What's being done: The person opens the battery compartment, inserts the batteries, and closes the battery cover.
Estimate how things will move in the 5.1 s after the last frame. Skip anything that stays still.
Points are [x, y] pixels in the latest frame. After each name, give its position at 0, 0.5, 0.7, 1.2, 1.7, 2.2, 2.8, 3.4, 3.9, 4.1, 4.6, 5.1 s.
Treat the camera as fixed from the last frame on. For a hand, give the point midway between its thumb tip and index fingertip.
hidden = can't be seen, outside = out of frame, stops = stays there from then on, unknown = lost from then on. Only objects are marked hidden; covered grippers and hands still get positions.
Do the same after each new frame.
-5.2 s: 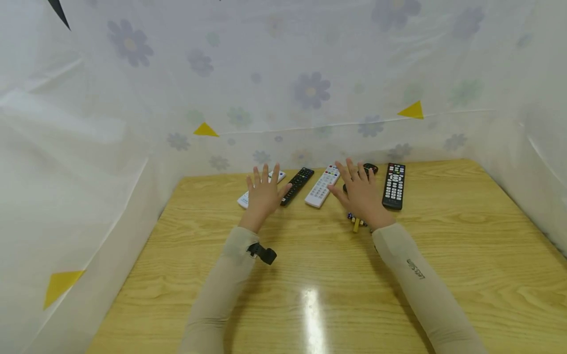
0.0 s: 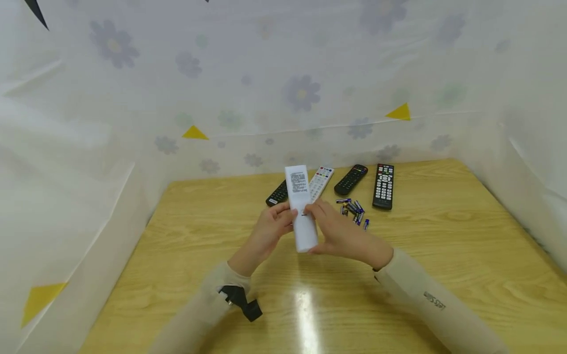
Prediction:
white remote control with colored buttons: [301, 208] [307, 214] [307, 214] [299, 211] [293, 211] [292, 214] [292, 215] [293, 216] [295, 217] [297, 217] [299, 217] [303, 219]
white battery cover: [305, 228] [309, 235] [309, 231] [317, 216] [326, 234] [329, 250] stops
blue and silver battery: [366, 225] [366, 225] [366, 225] [366, 225] [366, 225] [366, 225] [366, 225] [366, 223] [370, 220] [358, 222] [313, 225] [306, 236]
left hand: [299, 208] [305, 213] [305, 213] [296, 209] [290, 211] [289, 213] [290, 215] [291, 215] [293, 215] [294, 215] [297, 216] [302, 218]
right hand: [309, 232] [309, 236] [306, 229] [319, 217] [333, 239] [338, 260] [345, 248] [370, 225] [369, 224] [358, 222] [319, 225] [310, 231]

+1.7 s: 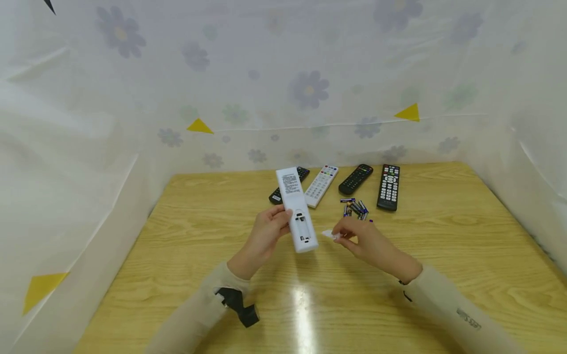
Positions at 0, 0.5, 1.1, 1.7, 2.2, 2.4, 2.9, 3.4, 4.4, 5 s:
white remote control with colored buttons: [297, 209] [296, 212] [295, 213] [297, 215] [299, 215] [300, 216] [303, 216] [307, 218] [305, 216] [302, 214]
white battery cover: [330, 234] [333, 250] stops
blue and silver battery: [371, 226] [371, 226] [371, 226] [371, 224] [375, 222] [364, 223] [320, 225] [311, 236] [309, 235] [306, 232]
left hand: [294, 209] [293, 211] [293, 213] [295, 213] [296, 213] [297, 213] [301, 215] [305, 216] [303, 214] [299, 213]
right hand: [337, 239] [341, 261] [348, 248] [374, 226] [373, 225] [362, 222] [324, 225] [314, 230] [310, 243] [349, 209]

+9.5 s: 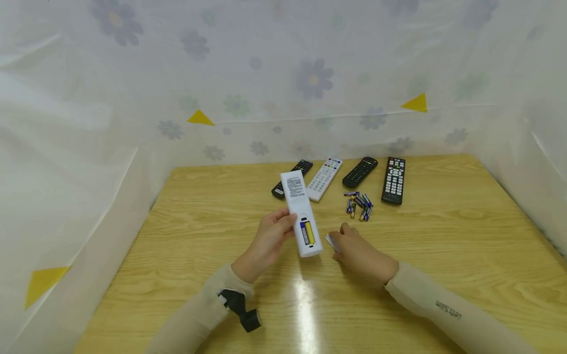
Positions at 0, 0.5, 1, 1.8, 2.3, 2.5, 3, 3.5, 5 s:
white remote control with colored buttons: [301, 213] [302, 214] [302, 214] [302, 214] [305, 215] [307, 216] [311, 218] [313, 216] [279, 222]
white battery cover: [333, 243] [336, 236] [337, 223] [322, 220] [315, 235] [315, 237] [316, 238] [317, 237] hidden
left hand: [299, 213] [300, 212] [300, 212] [300, 213] [304, 214] [305, 215] [310, 217] [311, 217] [274, 222]
right hand: [334, 247] [338, 237] [343, 220] [334, 213] [322, 223] [319, 225] [317, 227] [323, 223] [285, 228]

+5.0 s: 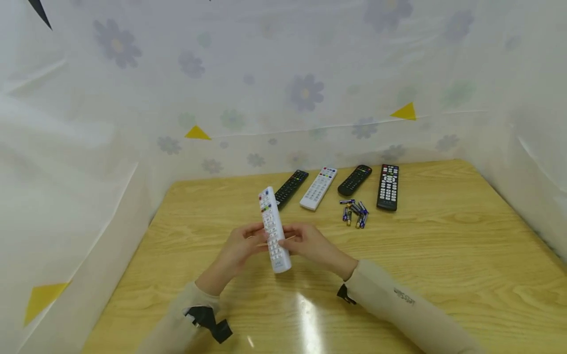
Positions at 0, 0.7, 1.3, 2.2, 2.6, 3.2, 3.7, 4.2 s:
white remote control with colored buttons: [275, 230] [263, 258] [258, 260] stops
left hand: [270, 230] [260, 255] [256, 259] [271, 212] [284, 196] [289, 198] [285, 200] [280, 193]
right hand: [281, 236] [273, 266] [267, 275] [285, 259] [298, 262] [307, 263] [309, 262] [314, 258]

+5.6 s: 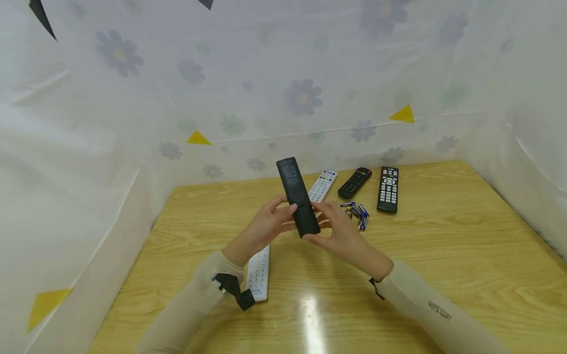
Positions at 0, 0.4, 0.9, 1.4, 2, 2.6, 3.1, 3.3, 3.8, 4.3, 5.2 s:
slim black remote control: [299, 197] [299, 201] [304, 207] [305, 210] [304, 212] [301, 209] [293, 207] [287, 208] stops
black battery cover: [306, 217] [304, 221] [308, 229] [308, 232] [308, 230] [307, 226] [312, 224] [320, 224] [327, 258] stops
left hand: [300, 203] [299, 203] [304, 211] [306, 213] [305, 215] [303, 212] [294, 211] [288, 212] stops
right hand: [310, 220] [310, 225] [310, 235] [312, 238] [307, 232] [307, 228] [316, 216] [326, 228] [334, 267] [333, 266] [350, 222]

